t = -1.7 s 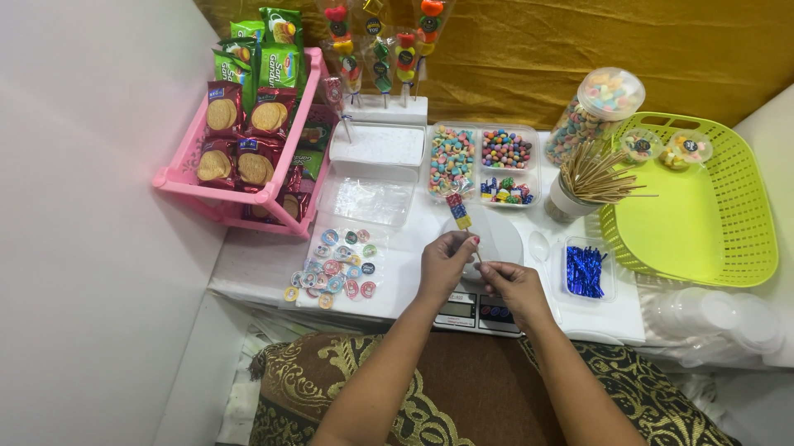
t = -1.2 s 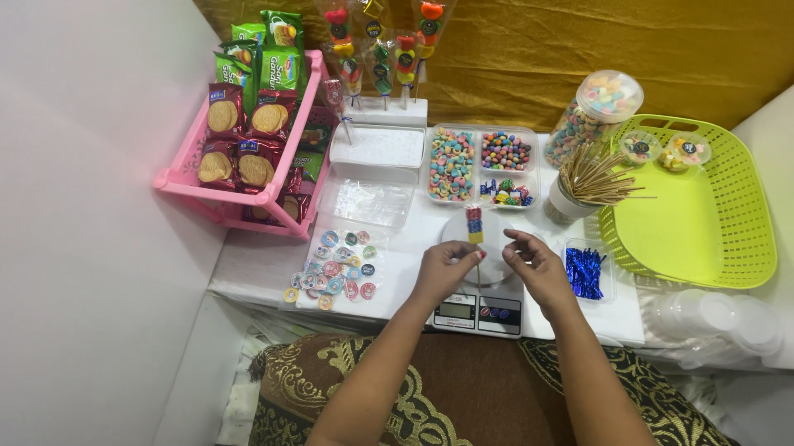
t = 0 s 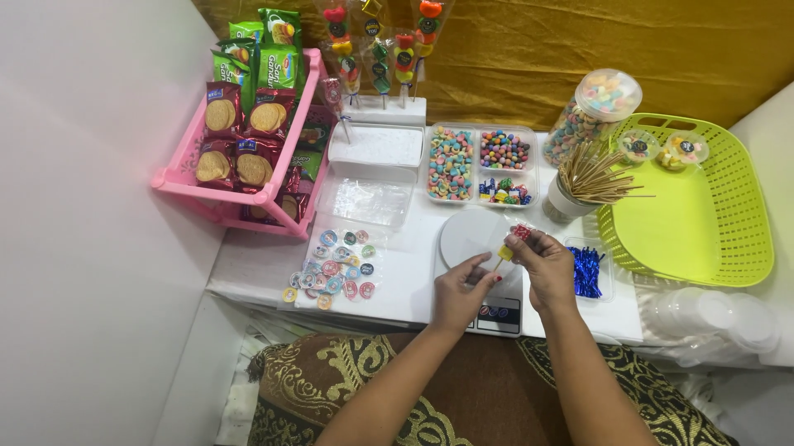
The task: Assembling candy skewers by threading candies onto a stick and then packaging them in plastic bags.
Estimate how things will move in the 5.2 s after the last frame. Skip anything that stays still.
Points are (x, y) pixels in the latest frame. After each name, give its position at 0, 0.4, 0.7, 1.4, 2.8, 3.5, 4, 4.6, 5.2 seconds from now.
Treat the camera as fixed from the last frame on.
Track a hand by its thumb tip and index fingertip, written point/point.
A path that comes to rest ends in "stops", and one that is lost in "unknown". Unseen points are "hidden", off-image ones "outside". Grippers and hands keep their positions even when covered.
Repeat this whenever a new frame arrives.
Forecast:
candy skewer in clear plastic bag: (506, 251) (507, 252) (484, 241) (491, 242) (484, 253) (487, 250) (494, 256) (483, 250) (476, 245)
left hand: (498, 275)/(491, 256) (500, 278)/(498, 271) (480, 262)/(480, 259) (484, 269)/(454, 229) (492, 262)/(492, 266) (492, 265)/(493, 274) (492, 267)/(495, 275) (481, 263)/(484, 270) (474, 258)/(478, 265)
right hand: (508, 236)/(514, 233) (506, 240)/(512, 233) (491, 254)/(495, 245) (484, 263)/(488, 257) (484, 262)/(487, 255) (496, 252)/(500, 249) (524, 227)/(521, 223) (568, 215)/(567, 202) (587, 274)/(586, 273)

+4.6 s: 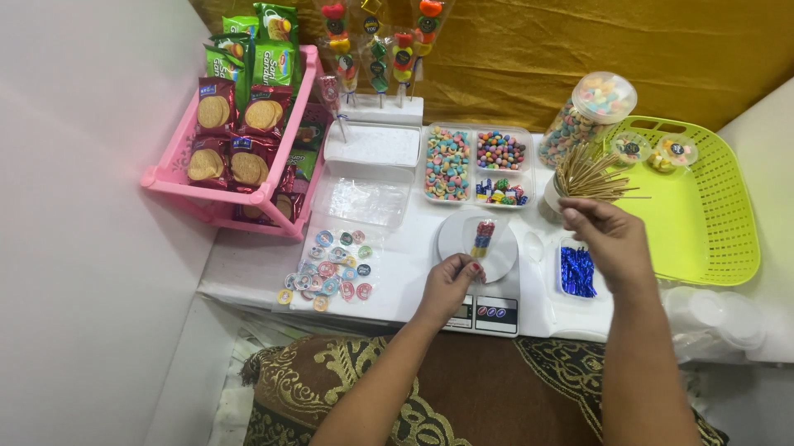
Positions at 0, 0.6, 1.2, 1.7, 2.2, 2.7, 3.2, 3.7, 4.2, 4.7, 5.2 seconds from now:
blue twist tie: hidden hidden (555, 244) (522, 252) (489, 260) (474, 257) (461, 256) (463, 259) (465, 261) (467, 264) (472, 261)
left hand: (478, 262)/(481, 269) (471, 258)/(475, 265) (476, 259)/(482, 264) (485, 265)/(476, 253) (478, 258)/(471, 258) (476, 256)/(469, 256) (474, 255)/(471, 257) (479, 258)/(477, 263) (463, 253)/(467, 261) (455, 248)/(460, 259) (463, 247)/(467, 258)
right hand: (566, 214)/(565, 202) (581, 273)/(580, 272) (562, 255)/(561, 246) (488, 262)/(485, 261) (493, 266)/(493, 255) (492, 266)/(490, 261) (477, 266)/(468, 264) (469, 258)/(462, 256) (473, 260)/(469, 259) (474, 264)/(478, 272) (480, 256)/(497, 264)

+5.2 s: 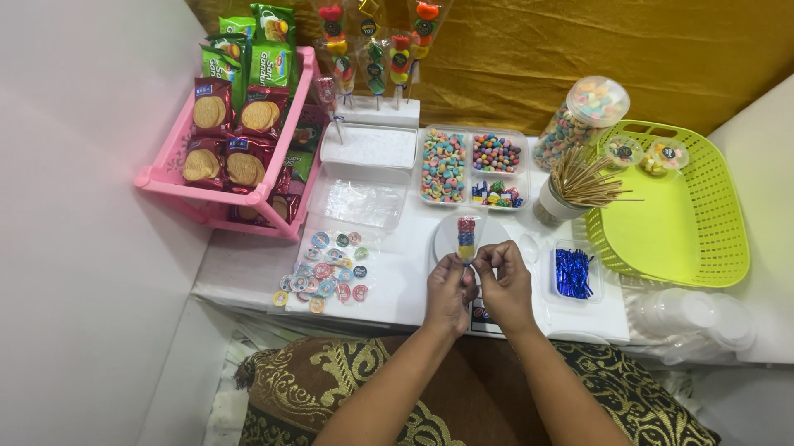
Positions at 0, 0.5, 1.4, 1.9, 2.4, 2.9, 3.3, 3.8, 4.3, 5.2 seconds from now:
candy skewer in clear plastic bag: (466, 249) (471, 251) (487, 253) (469, 241) (480, 245) (495, 256) (480, 249) (481, 258) (471, 277) (474, 268)
blue twist tie: (469, 264) hidden hidden (473, 257) hidden hidden hidden hidden (472, 290) (474, 283)
left hand: (459, 250)/(464, 260) (471, 254)/(465, 259) (482, 266)/(478, 266) (470, 257)/(466, 260) (478, 261)/(473, 262) (486, 269)/(483, 270) (476, 262)/(475, 263) (474, 259)/(470, 261) (460, 250)/(465, 251) (463, 253)/(464, 234)
right hand: (476, 259)/(493, 267) (472, 260)/(497, 252) (482, 259)/(497, 247) (479, 262)/(476, 252) (487, 255)/(483, 259) (487, 269)/(483, 272) (482, 260)/(480, 261) (484, 256)/(492, 248) (475, 263)/(480, 258) (493, 248)/(492, 234)

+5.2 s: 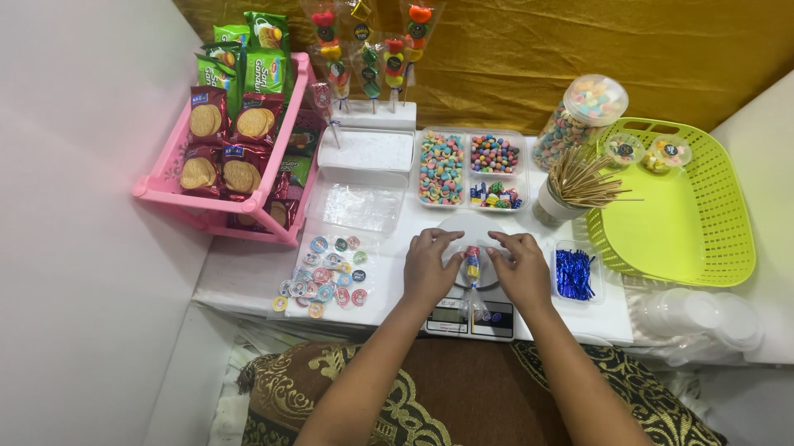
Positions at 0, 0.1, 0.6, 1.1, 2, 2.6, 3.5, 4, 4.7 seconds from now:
left hand: (460, 255)/(461, 235) (466, 262)/(470, 241) (467, 268)/(469, 251) (469, 268)/(472, 251) (471, 266)/(468, 237) (471, 273)/(465, 252) (332, 262)/(338, 252) (312, 253)/(312, 237) (322, 248)/(318, 238)
right hand: (491, 249)/(491, 235) (485, 256)/(481, 243) (483, 277)/(484, 279) (471, 327)/(470, 303) (486, 287)/(480, 276) (482, 266)/(479, 244) (494, 266)/(492, 247) stops

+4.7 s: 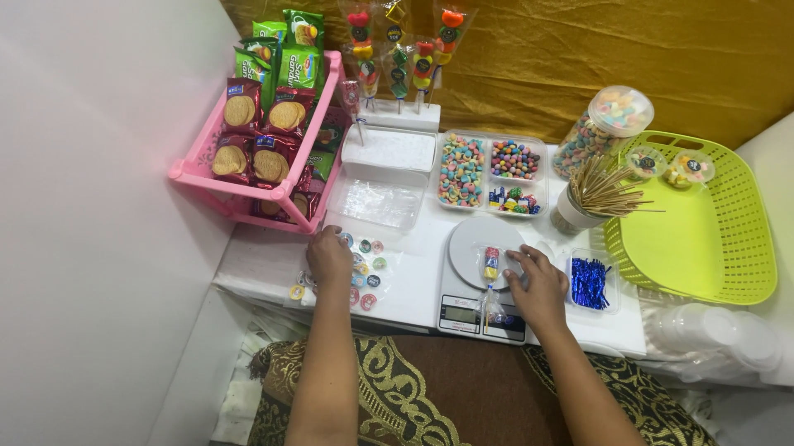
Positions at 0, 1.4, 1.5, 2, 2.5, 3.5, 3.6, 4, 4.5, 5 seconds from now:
clear sheet of round stickers: (356, 271) (341, 268) (341, 269) (342, 271) (345, 272) (336, 266) stops
round pale sticker: hidden hidden hidden hidden hidden (458, 266) (468, 269) (483, 273) (494, 263) (494, 264)
left hand: (341, 241)/(338, 232) (342, 240)/(348, 223) (342, 240)/(348, 225) (322, 247)/(325, 241) (341, 250)/(335, 251) (458, 270)/(461, 249) (465, 274)/(467, 243) (480, 281)/(484, 247) (484, 267)/(488, 244) (487, 266)/(488, 251)
right hand: (508, 271)/(509, 253) (507, 272)/(507, 255) (507, 271)/(507, 255) (506, 271)/(507, 254) (507, 272)/(507, 254) (490, 261)/(488, 255) (484, 266)/(486, 257) (486, 274)/(487, 270) (498, 265)/(500, 249) (499, 263)/(507, 254)

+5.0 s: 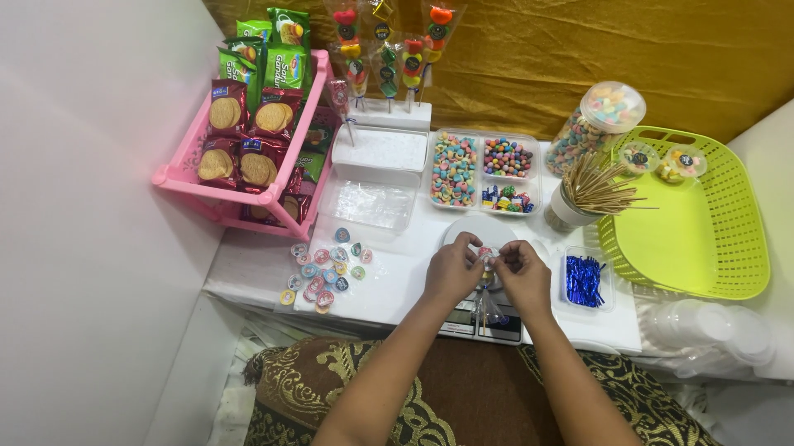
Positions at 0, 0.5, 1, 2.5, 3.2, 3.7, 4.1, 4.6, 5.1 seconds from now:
left hand: (479, 265)/(480, 249) (480, 263)/(478, 259) (472, 259)/(474, 252) (479, 277)/(477, 248) (470, 273)/(455, 242) (469, 274)/(455, 240) (480, 288)/(477, 254) (482, 286)/(481, 259) (473, 270)/(464, 249)
right hand: (492, 261)/(499, 252) (490, 265)/(491, 258) (501, 263)/(497, 252) (491, 269)/(488, 254) (484, 319)/(511, 255) (483, 318)/(504, 259) (507, 286)/(503, 253) (489, 274)/(484, 257) (496, 264)/(506, 250)

